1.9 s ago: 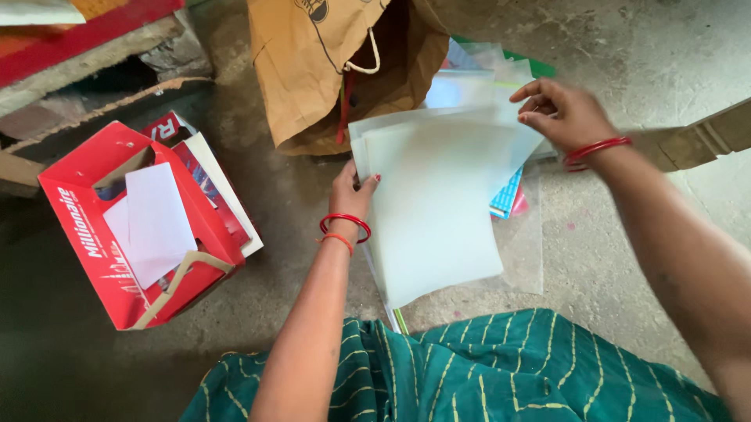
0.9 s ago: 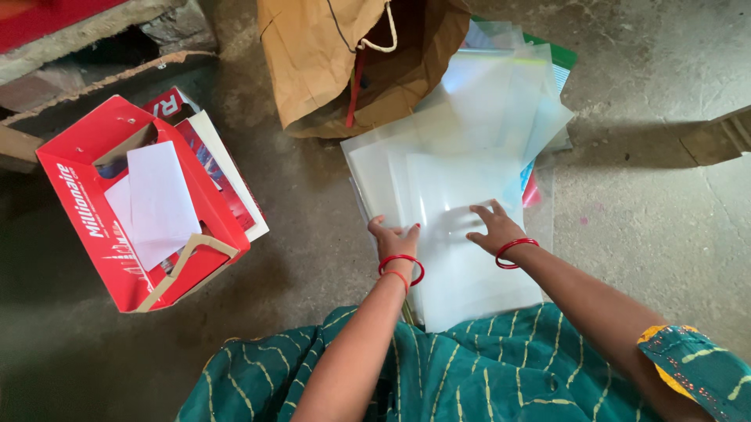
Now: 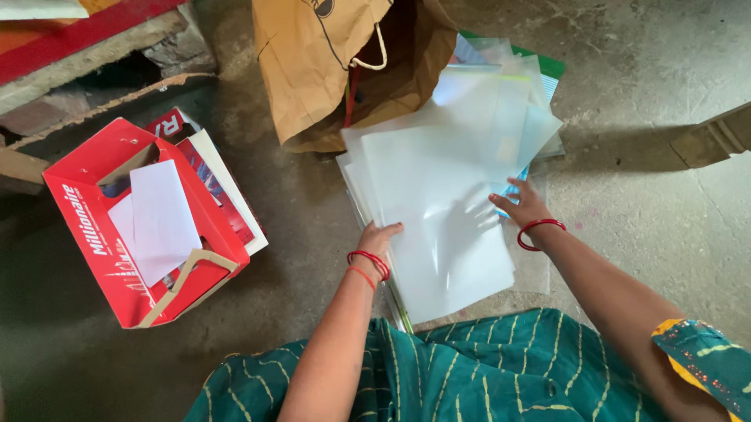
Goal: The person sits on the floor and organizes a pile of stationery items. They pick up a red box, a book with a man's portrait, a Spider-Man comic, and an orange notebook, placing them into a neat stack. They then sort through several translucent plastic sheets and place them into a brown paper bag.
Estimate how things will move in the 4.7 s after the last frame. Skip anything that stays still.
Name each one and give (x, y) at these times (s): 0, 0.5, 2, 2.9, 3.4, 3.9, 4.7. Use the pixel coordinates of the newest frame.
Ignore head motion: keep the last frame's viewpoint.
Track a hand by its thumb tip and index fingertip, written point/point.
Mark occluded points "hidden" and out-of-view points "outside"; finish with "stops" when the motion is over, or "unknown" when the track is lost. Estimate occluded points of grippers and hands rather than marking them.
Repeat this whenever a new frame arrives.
brown paper bag with shoe print: (347, 61) (347, 61) (347, 61) (347, 61) (347, 61) (339, 32) (339, 1)
frosted white plastic sheets: (437, 223) (430, 222) (420, 197) (423, 199) (415, 180) (418, 152) (378, 117)
left hand: (400, 226)/(398, 216) (380, 213)/(377, 206) (371, 215)/(370, 199) (418, 216)/(402, 198) (407, 181)/(389, 163) (328, 139)/(329, 122) (314, 115)/(296, 89)
right hand: (492, 198)/(508, 183) (440, 243)/(441, 195) (469, 209)/(481, 171) (428, 233)/(424, 202) (453, 206)/(453, 176) (447, 180)/(444, 153) (402, 128)/(397, 104)

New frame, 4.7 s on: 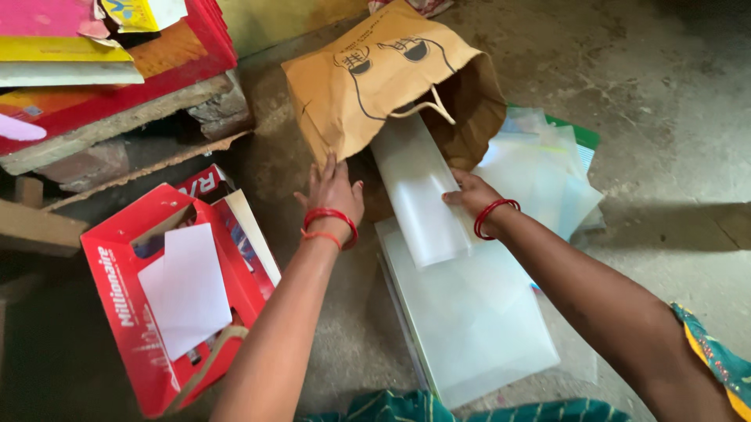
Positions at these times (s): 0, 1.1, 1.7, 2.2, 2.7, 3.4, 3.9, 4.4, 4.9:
brown paper bag with shoe print: (393, 88) (387, 112) stops
frosted white plastic sheets: (420, 188) (392, 176) (392, 176) (392, 176) hidden hidden hidden hidden hidden
frosted white plastic sheet: (467, 299) (467, 299) (467, 299) (496, 317) (476, 315) (454, 309) (477, 244) (434, 155) hidden
left hand: (358, 185)/(342, 159) (407, 256)/(381, 227) (416, 288)/(386, 276) (411, 260)/(402, 240) (422, 257)/(416, 244) (414, 253)/(408, 246) (426, 251)/(412, 240) (406, 258)/(401, 250) (399, 265)/(395, 256)
right hand: (442, 197)/(437, 173) (453, 219)/(457, 185) (477, 298)/(491, 263) (500, 263)/(528, 232) (487, 268)/(472, 237) (496, 304)/(489, 268) (504, 254)/(499, 234) (469, 151)/(457, 154) (466, 144)/(454, 158)

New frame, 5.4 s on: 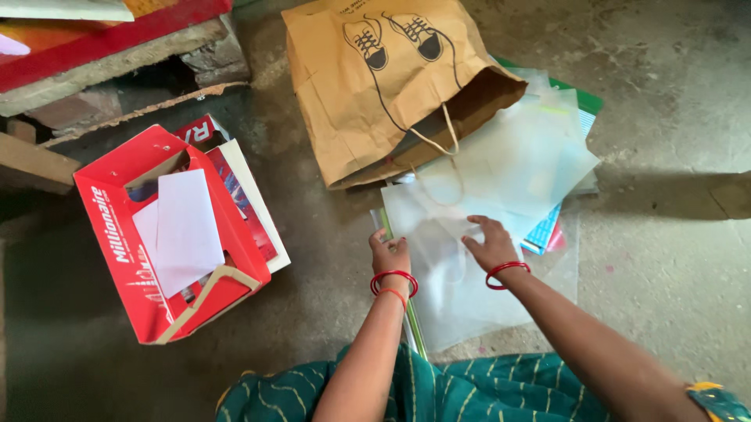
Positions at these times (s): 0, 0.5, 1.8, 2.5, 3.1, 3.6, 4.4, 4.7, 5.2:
translucent plastic sheet: (458, 275) (470, 247) (433, 230) (435, 237) (481, 237) (514, 213) hidden hidden hidden
left hand: (403, 241)/(386, 233) (425, 234)/(428, 208) (416, 223)/(385, 219) (416, 249)/(411, 246) (445, 213)/(436, 206) (445, 180)/(442, 172) (444, 108)/(440, 76) (447, 181)/(441, 156) (466, 269)/(455, 243)
right hand: (464, 239)/(470, 219) (498, 229)/(515, 212) (466, 235)/(453, 211) (471, 241)/(461, 222) (506, 232)/(494, 219) (539, 210)/(529, 191) (435, 105)/(442, 88) (477, 176)/(480, 151) (501, 251)/(515, 227)

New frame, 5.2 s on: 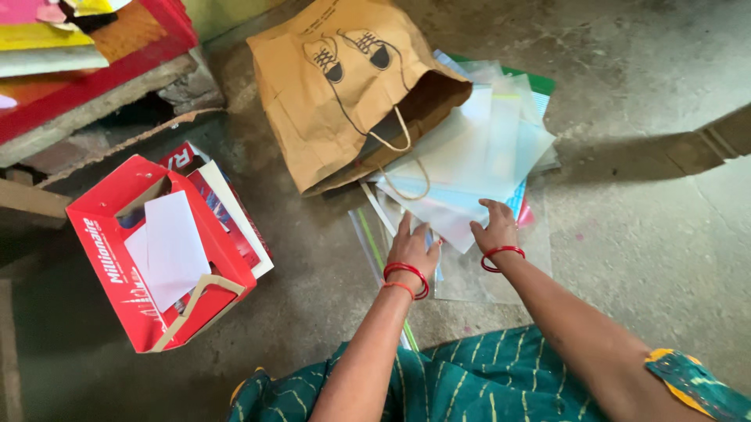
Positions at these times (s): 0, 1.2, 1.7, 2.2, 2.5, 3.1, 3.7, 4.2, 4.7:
translucent plastic folder with blue spine: (464, 158) (465, 146) (470, 122) (480, 169) (486, 225) (466, 209) (438, 213) (406, 193) (396, 194)
left hand: (438, 242)/(426, 221) (431, 247)/(431, 242) (423, 229)/(426, 223) (413, 193)/(411, 179) (423, 186)/(423, 163) (403, 213)/(402, 203) (401, 223)/(404, 215) (416, 203)/(406, 194) (404, 189)/(399, 192)
right hand: (473, 224)/(482, 200) (468, 172)/(476, 177) (534, 128)/(534, 116) (534, 152)/(518, 148) (548, 170)/(538, 182) (503, 153)/(485, 158) (465, 207)/(448, 194) (429, 233)/(429, 225) (437, 236)/(421, 215)

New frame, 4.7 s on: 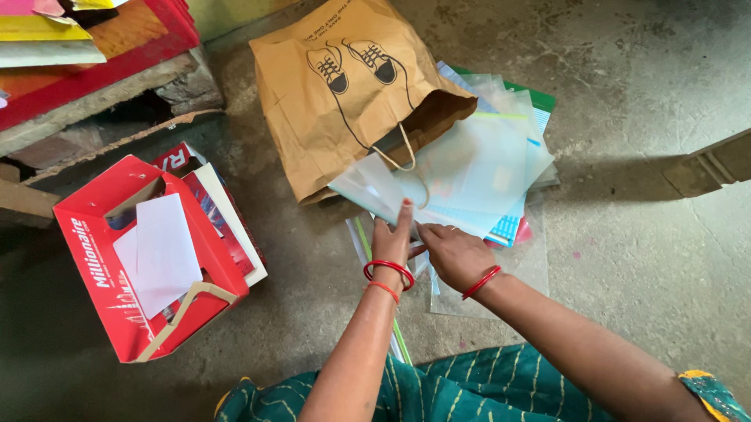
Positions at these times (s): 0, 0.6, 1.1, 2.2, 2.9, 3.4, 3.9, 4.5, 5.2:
brown paper bag with shoe print: (352, 94) (352, 94) (352, 94) (341, 74) (350, 101) stops
translucent plastic folder with blue spine: (399, 211) (394, 205) (501, 180) hidden hidden hidden hidden hidden hidden
translucent plastic folder with green spine: (479, 164) (479, 164) (479, 164) (479, 164) (479, 164) (491, 148) (536, 255) (484, 219) (425, 187)
left hand: (405, 203)/(400, 206) (378, 197)/(370, 189) (409, 203)/(406, 183) (383, 114)/(364, 75) (437, 237)/(426, 214) (447, 220)/(437, 198) (455, 210)/(426, 169) (392, 206)/(391, 200) (381, 205)/(376, 190)
right hand: (436, 252)/(421, 230) (452, 241)/(429, 218) (548, 198)/(541, 179) (390, 124)/(395, 81) (505, 206)/(534, 184) (559, 152)/(559, 146) (584, 198)/(560, 183) (585, 122)/(578, 86) (483, 204)/(469, 179)

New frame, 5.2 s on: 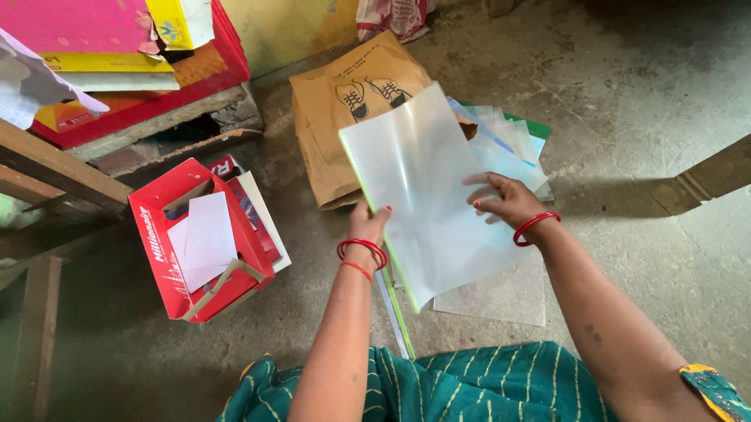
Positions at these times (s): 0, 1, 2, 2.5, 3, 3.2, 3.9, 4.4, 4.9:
brown paper bag with shoe print: (358, 115) (358, 115) (363, 103) (362, 102) (359, 97) (362, 99) (375, 118) stops
translucent plastic folder with green spine: (428, 193) (461, 213) (457, 174) (439, 166) hidden hidden hidden hidden hidden
translucent plastic folder with white label: (487, 183) (487, 183) (487, 183) (487, 183) (487, 183) (487, 183) (487, 183) (487, 183) (470, 211)
left hand: (389, 207)/(385, 195) (407, 190)/(408, 184) (396, 127)/(392, 109) (390, 128)/(388, 111) (397, 133)/(397, 112) (397, 139)/(396, 119) (432, 221)/(426, 206) (427, 226)/(424, 218) (421, 254)/(421, 273)
right hand: (477, 204)/(466, 184) (491, 221)/(484, 205) (474, 180)/(469, 170) (449, 165)/(445, 155) (402, 152)/(402, 153) (409, 162)/(412, 157) (488, 229)/(516, 207) (468, 251)/(470, 245) (454, 252)/(447, 248)

